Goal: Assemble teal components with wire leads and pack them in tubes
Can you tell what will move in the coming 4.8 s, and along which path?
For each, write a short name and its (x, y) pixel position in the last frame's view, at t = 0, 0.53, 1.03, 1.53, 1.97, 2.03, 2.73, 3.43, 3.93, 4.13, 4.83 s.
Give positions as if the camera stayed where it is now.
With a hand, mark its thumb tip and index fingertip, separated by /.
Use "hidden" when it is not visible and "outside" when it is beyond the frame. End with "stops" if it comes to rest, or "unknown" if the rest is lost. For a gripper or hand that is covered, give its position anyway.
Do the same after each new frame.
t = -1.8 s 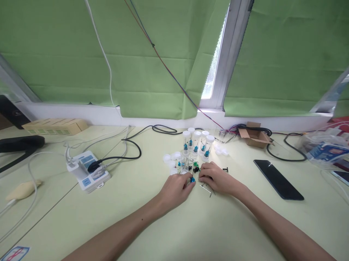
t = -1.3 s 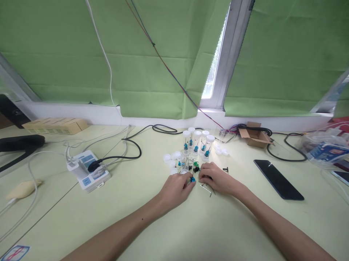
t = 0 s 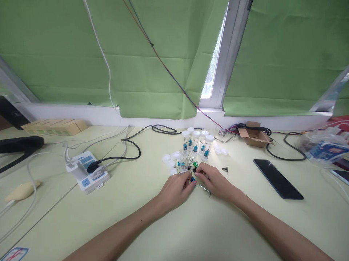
left hand: (194, 181)/(190, 187) (195, 182)/(195, 184) (196, 181)/(198, 182) (198, 181)/(196, 190) (199, 183)/(201, 181) (199, 183)/(202, 180) (201, 182)/(200, 184) stops

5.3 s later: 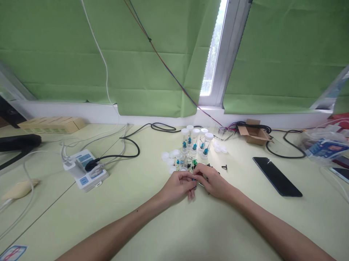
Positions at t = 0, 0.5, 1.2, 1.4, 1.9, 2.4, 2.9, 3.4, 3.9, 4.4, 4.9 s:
small dark-handled screwdriver: (204, 177) (208, 170) (209, 178) (210, 179) hidden hidden hidden hidden (209, 166) (208, 171) (208, 172)
right hand: (196, 174)/(194, 179) (201, 167)/(201, 172) (204, 185)/(210, 186) (208, 188)/(211, 187) (207, 182)/(207, 187) (208, 179)/(206, 186) (205, 177)/(205, 182) (205, 168)/(202, 171) (204, 163)/(199, 165) (200, 169)/(197, 170) (199, 168)/(199, 178)

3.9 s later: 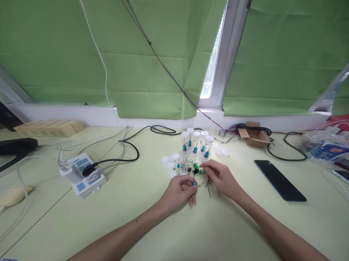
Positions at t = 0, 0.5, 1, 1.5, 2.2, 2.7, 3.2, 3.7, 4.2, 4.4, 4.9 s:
small dark-handled screwdriver: (210, 170) (210, 176) (210, 176) (209, 178) (209, 179) stops
right hand: (206, 167)/(200, 169) (202, 173)/(198, 174) (201, 172)/(201, 183) (199, 173)/(200, 184) (199, 175)/(201, 186) (198, 179)/(202, 190) (198, 178)/(206, 191) (198, 180)/(205, 192) (196, 179)/(193, 183) (196, 180)/(194, 184) (195, 183)/(195, 186)

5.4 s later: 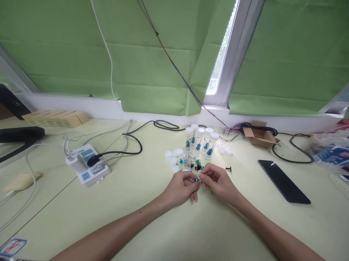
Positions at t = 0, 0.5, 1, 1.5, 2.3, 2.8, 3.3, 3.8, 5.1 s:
teal component with wire leads: (196, 180) (196, 179) (196, 179) (196, 178) (192, 173) (191, 170) (191, 170) (191, 170) (189, 168)
small dark-handled screwdriver: (211, 177) (211, 176) (211, 178) (212, 179) (212, 178) (209, 174) (205, 172) (205, 171) (207, 173)
left hand: (203, 182)/(201, 187) (204, 182)/(201, 187) (203, 180)/(201, 185) (202, 179)/(201, 184) (198, 174)/(196, 173) (195, 172)/(198, 170) (195, 172)/(197, 170) (196, 172)/(198, 169) (195, 168)/(193, 168)
right hand: (199, 175)/(202, 180) (199, 175)/(205, 180) (200, 175)/(208, 183) (201, 174)/(210, 184) (201, 173)/(210, 185) (201, 168)/(209, 181) (201, 166)/(209, 181) (202, 166)/(208, 181) (205, 167)/(202, 165)

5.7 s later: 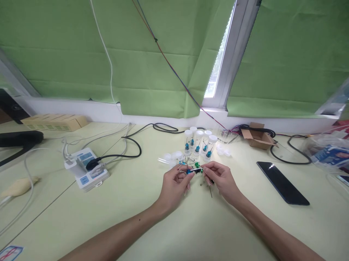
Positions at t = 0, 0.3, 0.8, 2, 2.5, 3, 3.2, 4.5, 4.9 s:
left hand: (195, 172)/(193, 171) (194, 174)/(194, 171) (195, 176)/(195, 172) (195, 180)/(197, 178) (194, 174)/(194, 173) (195, 175)/(194, 174) (195, 175)/(194, 174) (196, 179)/(197, 177) (196, 180)/(198, 177)
right hand: (204, 168)/(203, 170) (205, 166)/(205, 173) (206, 166)/(207, 175) (206, 165)/(208, 176) (205, 167)/(202, 165) (204, 168)/(203, 168) (204, 168)/(204, 170) (204, 168)/(211, 176) (204, 168)/(210, 175)

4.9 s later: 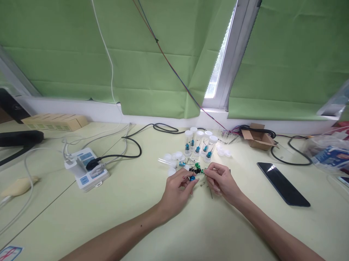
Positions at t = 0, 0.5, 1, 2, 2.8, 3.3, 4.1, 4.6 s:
right hand: (204, 169)/(211, 176) (205, 169)/(207, 174) (205, 169)/(202, 170) (205, 167)/(204, 174) (207, 165)/(206, 176) (206, 165)/(206, 176) (205, 166)/(205, 173) (205, 167)/(205, 170)

